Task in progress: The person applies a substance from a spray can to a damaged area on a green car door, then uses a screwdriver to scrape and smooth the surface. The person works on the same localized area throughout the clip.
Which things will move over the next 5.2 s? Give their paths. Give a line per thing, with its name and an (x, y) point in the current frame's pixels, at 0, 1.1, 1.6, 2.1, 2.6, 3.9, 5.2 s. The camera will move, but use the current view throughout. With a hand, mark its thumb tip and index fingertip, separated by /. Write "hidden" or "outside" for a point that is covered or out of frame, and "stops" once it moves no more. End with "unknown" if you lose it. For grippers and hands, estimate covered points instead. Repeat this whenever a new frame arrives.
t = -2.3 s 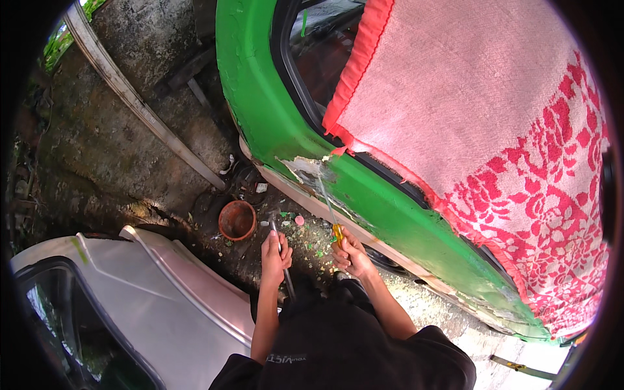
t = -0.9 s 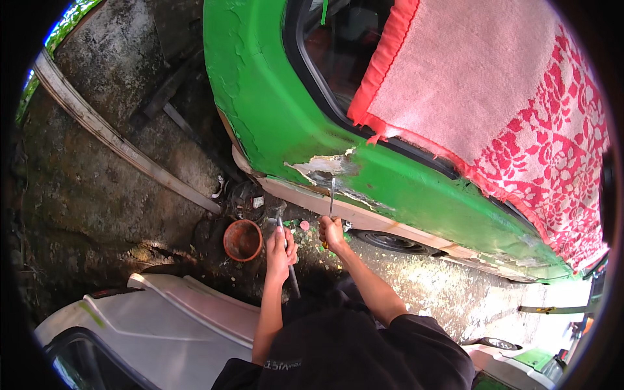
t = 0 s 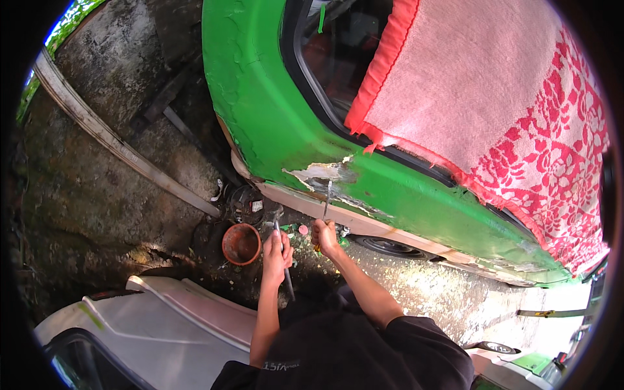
right hand: (314, 221)/(322, 230) (315, 220)/(323, 229) (319, 219)/(328, 228) (323, 222)/(329, 231) (325, 219)/(328, 231) (324, 213)/(328, 225) (325, 219)/(328, 230)

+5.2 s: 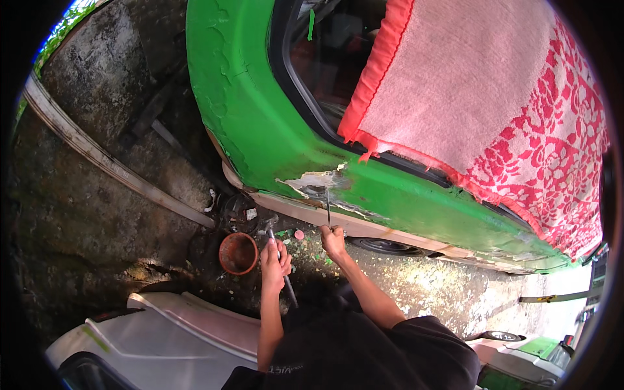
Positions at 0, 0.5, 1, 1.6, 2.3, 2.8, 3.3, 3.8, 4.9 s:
yellow-handled screwdriver: (329, 219) (328, 215) (327, 219) (363, 230) (362, 233) (361, 231) (364, 232) (361, 233) (350, 228)
metal hammer: (281, 261) (278, 262) (277, 262) (290, 272) (317, 278) (309, 277) (308, 279) (305, 281) (310, 291)
left hand: (271, 241)/(281, 252) (268, 239)/(277, 251) (268, 240)/(278, 252) (280, 248)/(290, 259) (302, 254)/(314, 264) (295, 252)/(307, 262) (296, 253)/(307, 263) (293, 255)/(304, 266) (296, 267)/(309, 277)
right hand: (321, 226)/(325, 237) (318, 221)/(323, 232) (319, 227)/(325, 238) (369, 247)/(362, 226) (371, 242)/(361, 224) (370, 240)/(360, 225) (372, 241)/(363, 227) (372, 243)/(364, 228) (369, 236)/(358, 223)

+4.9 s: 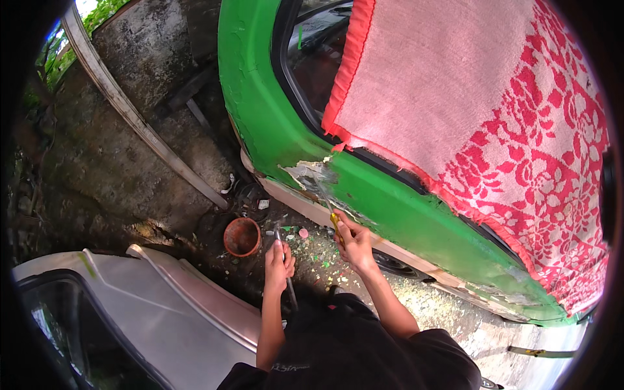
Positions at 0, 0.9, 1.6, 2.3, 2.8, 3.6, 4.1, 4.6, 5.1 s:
yellow-handled screwdriver: (332, 215) (343, 215) (349, 218) (335, 210) (337, 210) (342, 213) (344, 214) (340, 210) (336, 207)
metal hammer: (285, 265) (285, 249) (294, 255) (289, 252) (288, 252) (289, 254) (286, 256) (291, 253) (291, 254)
left hand: (278, 240)/(287, 252) (280, 223)/(288, 236) (285, 230)/(296, 242) (281, 228)/(290, 240) (279, 227)/(289, 239) (281, 229)/(290, 241) (276, 232)/(286, 244) (283, 227)/(293, 240) (282, 230)/(292, 243)

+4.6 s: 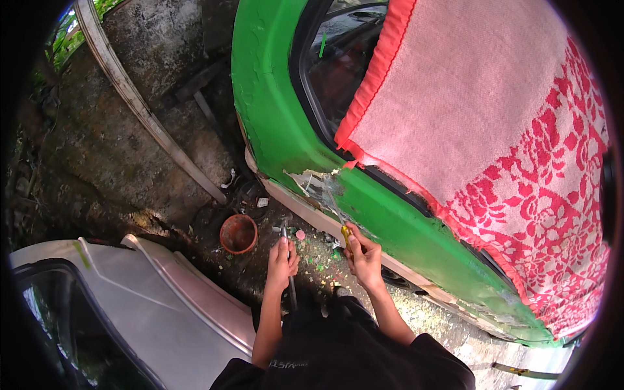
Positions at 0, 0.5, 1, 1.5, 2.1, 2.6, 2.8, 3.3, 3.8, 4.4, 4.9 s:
yellow-handled screwdriver: (342, 225) (338, 222) (350, 224) (334, 216) (333, 217) (340, 222) (335, 219) (353, 238) (344, 234) (343, 236) (335, 233)
metal hammer: (290, 263) (289, 264) (288, 268) (287, 268) (286, 266) (278, 270) (282, 265) (284, 263) hidden hidden (276, 263)
left hand: (284, 237)/(292, 251) (282, 240)/(291, 253) (281, 243)/(290, 256) (279, 244)/(288, 255) (278, 245)/(286, 258) (270, 244)/(279, 256) (275, 241)/(284, 254) (278, 237)/(286, 250) unknown
right hand: (351, 239)/(346, 225) (350, 234)/(344, 221) (356, 234)/(351, 222) (343, 227)/(339, 216) (344, 227)/(338, 216) (348, 228)/(341, 217) (348, 230)/(342, 219) (357, 246)/(354, 234) (354, 243)/(341, 247) (347, 251)/(343, 239) (341, 247)/(339, 234)

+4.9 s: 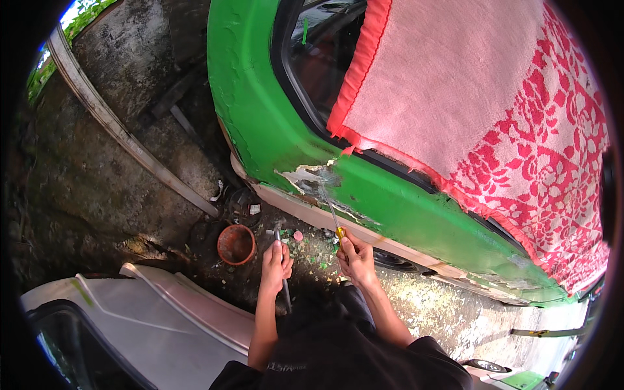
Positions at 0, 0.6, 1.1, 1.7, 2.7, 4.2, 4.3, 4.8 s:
yellow-handled screwdriver: (337, 225) (327, 213) (344, 223) (345, 226) (331, 222) (331, 216) (337, 221) (341, 224)

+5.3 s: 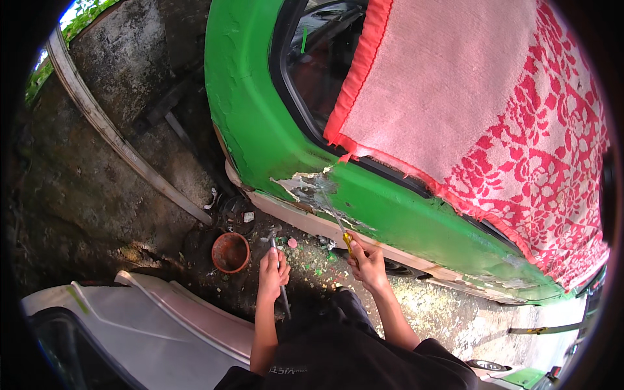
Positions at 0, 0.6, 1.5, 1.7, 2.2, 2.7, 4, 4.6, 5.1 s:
yellow-handled screwdriver: (344, 232) (335, 229) (338, 233) (336, 231) (324, 220) (337, 229) (326, 213) stops
metal hammer: (280, 272) (278, 270) (277, 268) (273, 266) (272, 261) (272, 266) (281, 274) (284, 277) (282, 282)
left hand: (272, 247)/(281, 259) (271, 246)/(279, 259) (269, 242)/(277, 255) (267, 241)/(275, 254) (265, 237)/(274, 249) (264, 240)/(272, 253) (268, 251)/(280, 262) (272, 255)/(283, 266) (271, 261)/(282, 272)
right hand: (348, 240)/(342, 229) (342, 237)/(336, 228) (346, 242)/(339, 233) (346, 242)/(340, 232) (335, 233)/(329, 224) (346, 239)/(340, 229) (334, 220)/(330, 213) stops

